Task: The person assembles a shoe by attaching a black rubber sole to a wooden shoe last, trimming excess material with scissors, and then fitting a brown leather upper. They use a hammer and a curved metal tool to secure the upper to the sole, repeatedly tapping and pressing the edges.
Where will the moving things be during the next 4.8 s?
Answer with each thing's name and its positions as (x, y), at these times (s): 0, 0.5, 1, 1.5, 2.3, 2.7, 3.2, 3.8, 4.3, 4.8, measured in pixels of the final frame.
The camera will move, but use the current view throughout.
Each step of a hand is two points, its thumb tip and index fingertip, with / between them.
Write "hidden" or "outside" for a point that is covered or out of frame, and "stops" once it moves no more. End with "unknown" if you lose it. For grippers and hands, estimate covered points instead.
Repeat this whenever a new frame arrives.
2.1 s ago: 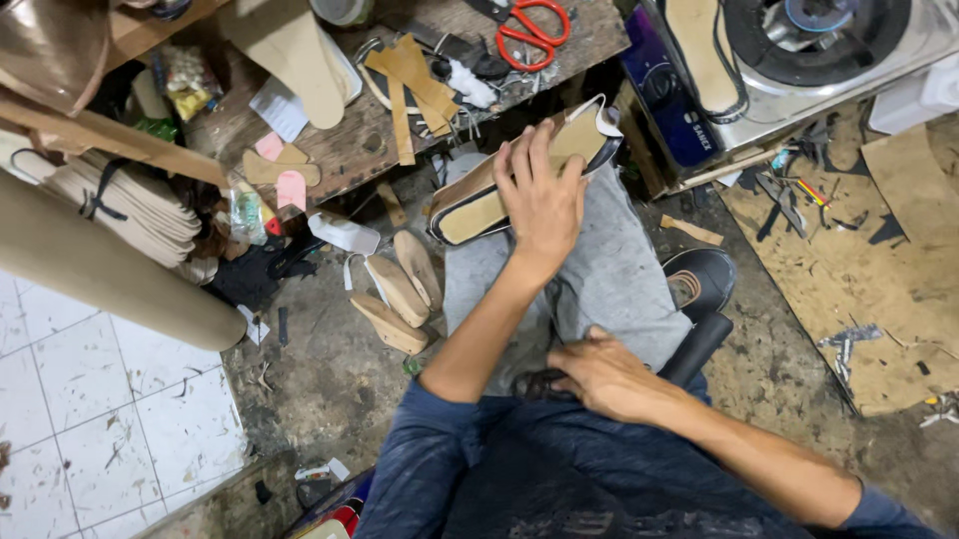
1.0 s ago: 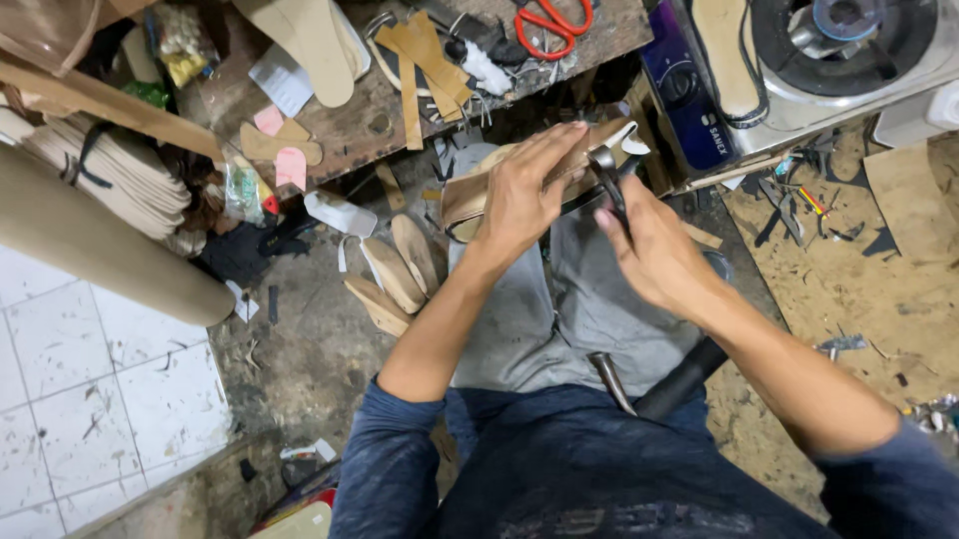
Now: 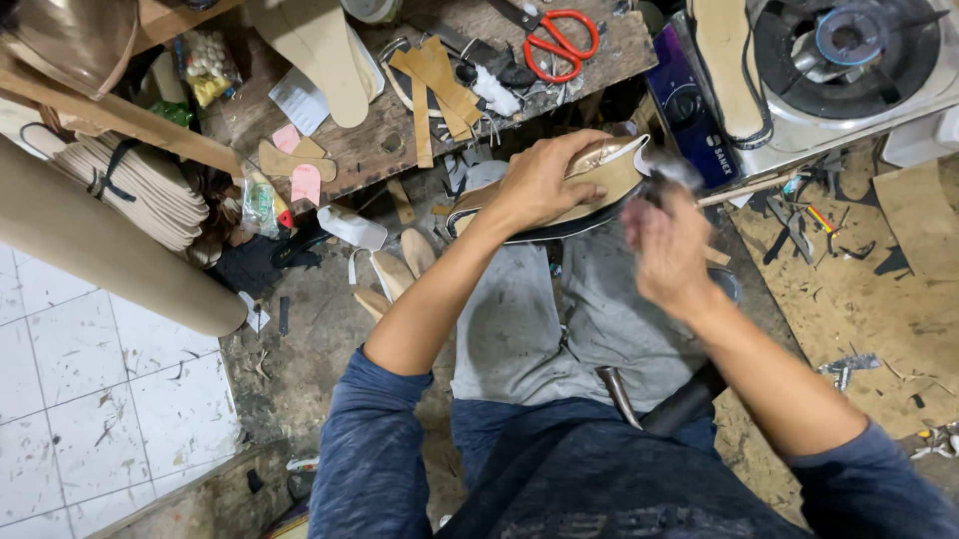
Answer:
bronze leather shoe on wooden last: (562, 198) (558, 194) (542, 174) (565, 180) (559, 179) (559, 173) (556, 170) (558, 171) (581, 232) (524, 193)
black lasting pincers: (659, 192) (632, 204) (587, 252) (577, 304) (523, 250) (515, 240) (532, 236) (507, 245) (532, 377) (532, 377)
left hand: (600, 193)/(609, 134) (600, 180)/(595, 122) (499, 202)/(467, 179) (508, 243)/(512, 207) (493, 220)/(489, 188) (498, 187)/(499, 166) (504, 224)/(496, 168) (499, 221)/(497, 172) (485, 247)/(504, 219) (519, 234)/(504, 189)
right hand: (626, 197)/(628, 192) (633, 181)/(612, 183) (579, 238)/(580, 243) (571, 281)/(567, 280) (534, 258)/(553, 247) (530, 251)/(542, 235) (544, 242)/(563, 235) (523, 249)/(542, 240) (616, 206)/(604, 171) (550, 314)/(560, 271)

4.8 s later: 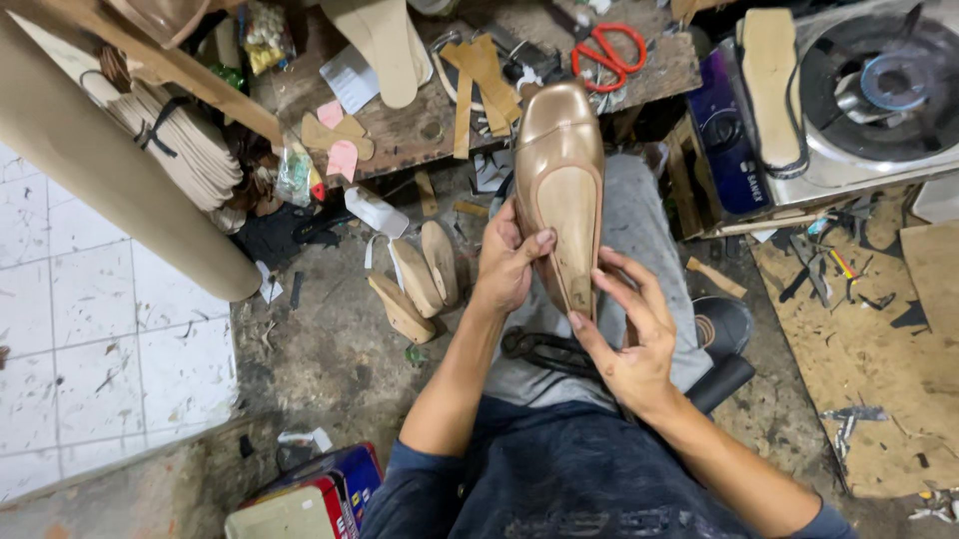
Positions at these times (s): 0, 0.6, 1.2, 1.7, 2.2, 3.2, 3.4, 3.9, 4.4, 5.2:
bronze leather shoe on wooden last: (562, 195) (562, 198) (590, 248) (591, 237) (866, 135) (793, 151) (639, 219) (545, 220) (572, 181) (587, 192)
black lasting pincers: (554, 353) (554, 353) (554, 353) (554, 353) (554, 353) (554, 353) (554, 353) (554, 353) (548, 375) (719, 148)
left hand: (550, 236)/(540, 191) (553, 238)/(542, 194) (570, 209)/(561, 173) (579, 202)/(567, 159) (605, 300)/(609, 286) (614, 247)/(624, 215) (590, 168)/(592, 135) (529, 176)/(510, 145) (581, 152)/(551, 98) (634, 174)/(635, 130)
right hand: (572, 316)/(590, 274) (572, 320)/(593, 279) (628, 293)/(595, 286) (647, 274)/(609, 254) (896, 179)/(871, 153) (839, 182)/(830, 140) (712, 250)/(660, 217) (590, 307)/(575, 303) (543, 404)/(543, 378) (663, 189)/(691, 191)

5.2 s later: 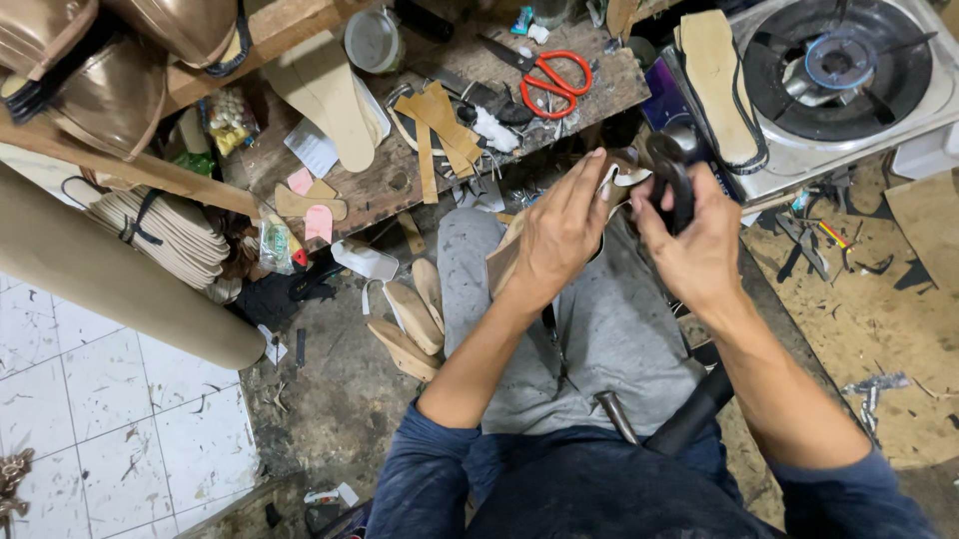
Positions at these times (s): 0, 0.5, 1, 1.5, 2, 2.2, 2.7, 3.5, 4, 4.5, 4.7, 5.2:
bronze leather shoe on wooden last: (562, 217) (563, 229) (551, 230) (556, 238) (561, 234) (559, 240) (561, 235) (558, 233) (556, 232) (558, 229) (560, 226) (560, 235)
black lasting pincers: (671, 180) (657, 174) (654, 167) (648, 259) (616, 248) (610, 253) (655, 230) (608, 205) (616, 195) (579, 159) (592, 171) (571, 211)
left hand: (606, 191)/(598, 148) (604, 204)/(598, 163) (595, 201)/(587, 163) (585, 210)/(583, 172) (590, 227)/(579, 168) (586, 231)/(586, 168) (599, 217)/(599, 165) (588, 213)/(589, 157) (581, 211)/(576, 154) (577, 215)/(577, 159) (582, 210)/(577, 157) (574, 219)/(578, 155)
right hand: (638, 202)/(667, 200) (618, 193)/(647, 188) (621, 191)/(645, 184) (641, 253)/(631, 263) (609, 233)/(605, 255) (608, 242)/(597, 252) (630, 225)/(644, 242) (617, 224)/(635, 214) (629, 218)/(635, 213) (589, 182)/(608, 166) (632, 198)/(628, 176) (646, 236)/(640, 207)

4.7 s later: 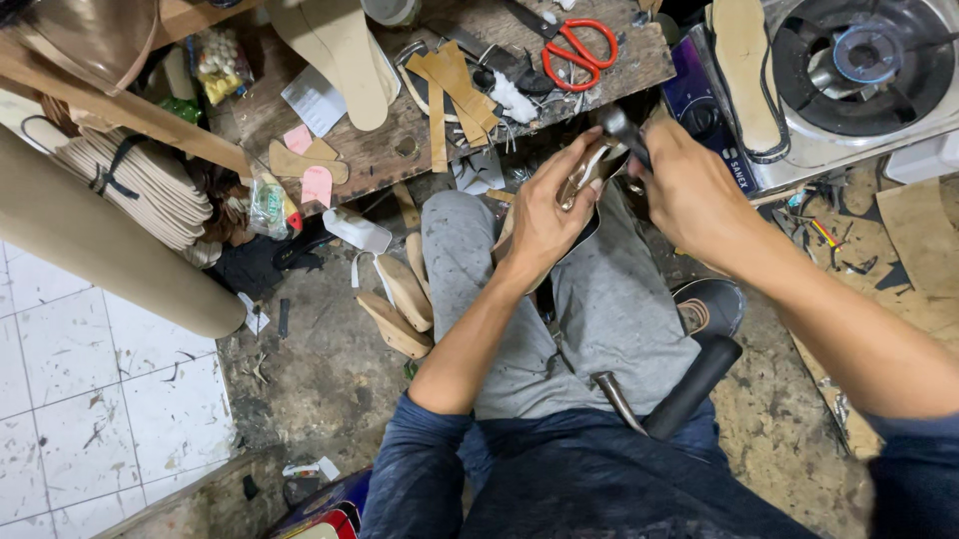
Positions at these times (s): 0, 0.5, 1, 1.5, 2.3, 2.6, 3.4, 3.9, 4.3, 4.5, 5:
bronze leather shoe on wooden last: (569, 204) (570, 212) (575, 222) (572, 227) (570, 238) (571, 239) (565, 240) (562, 246) (566, 244) (562, 242) (563, 260)
black lasting pincers: (632, 139) (610, 181) (621, 175) (620, 183) (621, 200) (620, 200) (625, 209) (625, 216) (610, 234) (574, 423) (586, 406)
cobbler's hammer with black handle: (686, 391) (686, 391) (686, 391) (686, 391) (686, 391) (686, 391) (686, 391) (686, 391) (686, 391) (686, 391) (735, 447)
left hand: (594, 188)/(594, 131) (585, 196)/(598, 128) (584, 175)/(591, 138) (585, 177)/(596, 147) (583, 185)/(601, 159) (583, 185)/(602, 160) (575, 185)/(591, 161) (581, 195)/(598, 178) (575, 193)/(601, 158) (561, 186)/(580, 149) (549, 196)/(571, 191)
right hand: (647, 179)/(645, 155) (657, 219)/(653, 189) (664, 203)/(664, 181) (664, 216)/(666, 198) (636, 225)/(653, 208) (667, 235)/(660, 209) (608, 231)/(630, 222) (613, 232)/(632, 229) (602, 269)/(621, 258) (608, 434)/(596, 402) (759, 427)/(715, 423)

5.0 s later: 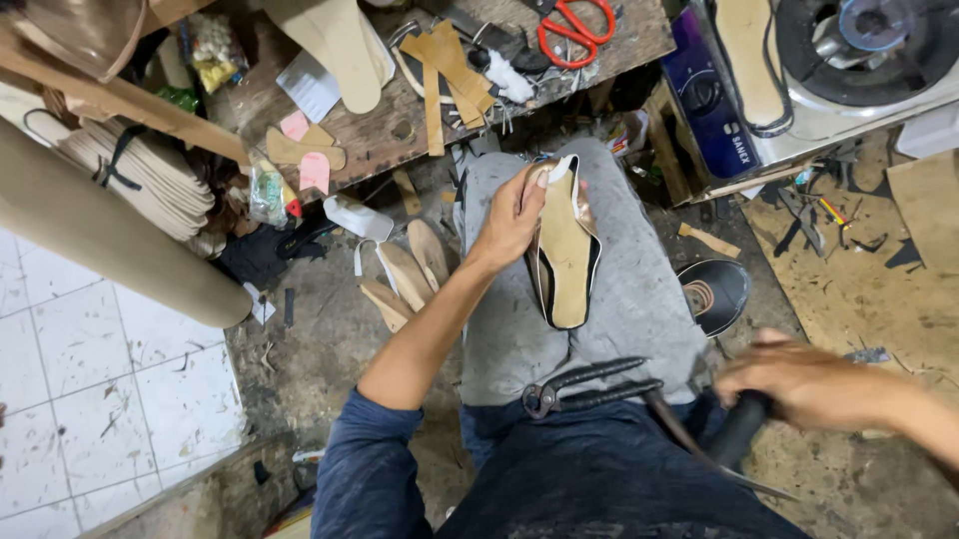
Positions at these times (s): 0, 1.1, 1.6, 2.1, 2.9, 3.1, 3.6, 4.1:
bronze leather shoe on wooden last: (563, 243) (571, 251) (574, 250) (574, 256) (575, 255) (576, 250) (576, 243) (564, 185)
black lasting pincers: (584, 386) (584, 386) (584, 386) (584, 386) (584, 386) (584, 386) (584, 386) (562, 382)
cobbler's hammer with black handle: (737, 427) (608, 224) (610, 211) (605, 197) (610, 242) (651, 244) (660, 315) (696, 384)
left hand: (548, 178)/(571, 172) (574, 204)/(573, 169) (580, 202)/(580, 171) (576, 199)/(571, 151) (505, 151)/(581, 153) (511, 153)/(585, 155) (545, 165)/(579, 160) (573, 176)/(560, 126)
right hand: (763, 408)/(719, 405) (615, 246)/(632, 208) (615, 245)/(628, 211) (601, 205)/(619, 179) (616, 251)/(628, 233) (627, 243)/(633, 219) (663, 317)/(658, 286) (578, 393)/(568, 355)

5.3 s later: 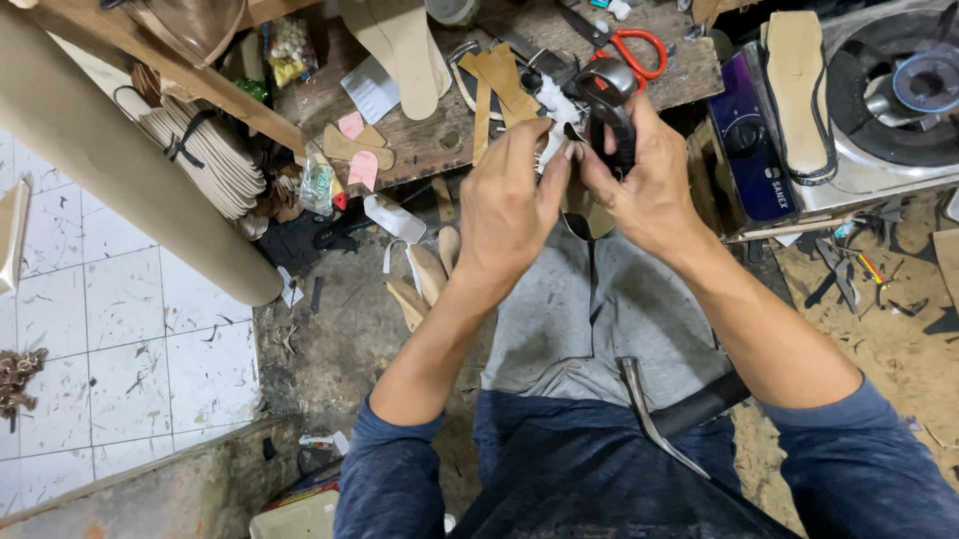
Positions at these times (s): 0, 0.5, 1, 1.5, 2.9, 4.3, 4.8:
bronze leather shoe on wooden last: (577, 180) (590, 178) (626, 196) (603, 190) (593, 195) (583, 206) (564, 196)
black lasting pincers: (611, 117) (683, 194) (682, 250) (652, 203) (631, 209) (614, 227) (593, 201)
left hand: (557, 158)/(546, 125) (597, 176)/(587, 122) (604, 193)/(632, 145) (578, 171)/(605, 134) (583, 182)/(563, 106) (564, 201)/(571, 117) (561, 213)/(563, 123)
right hand: (582, 151)/(608, 122) (647, 202)/(660, 189) (666, 274)/(640, 250) (629, 220)/(649, 195) (633, 230)/(654, 202) (636, 256)/(635, 240) (578, 211)/(601, 185)

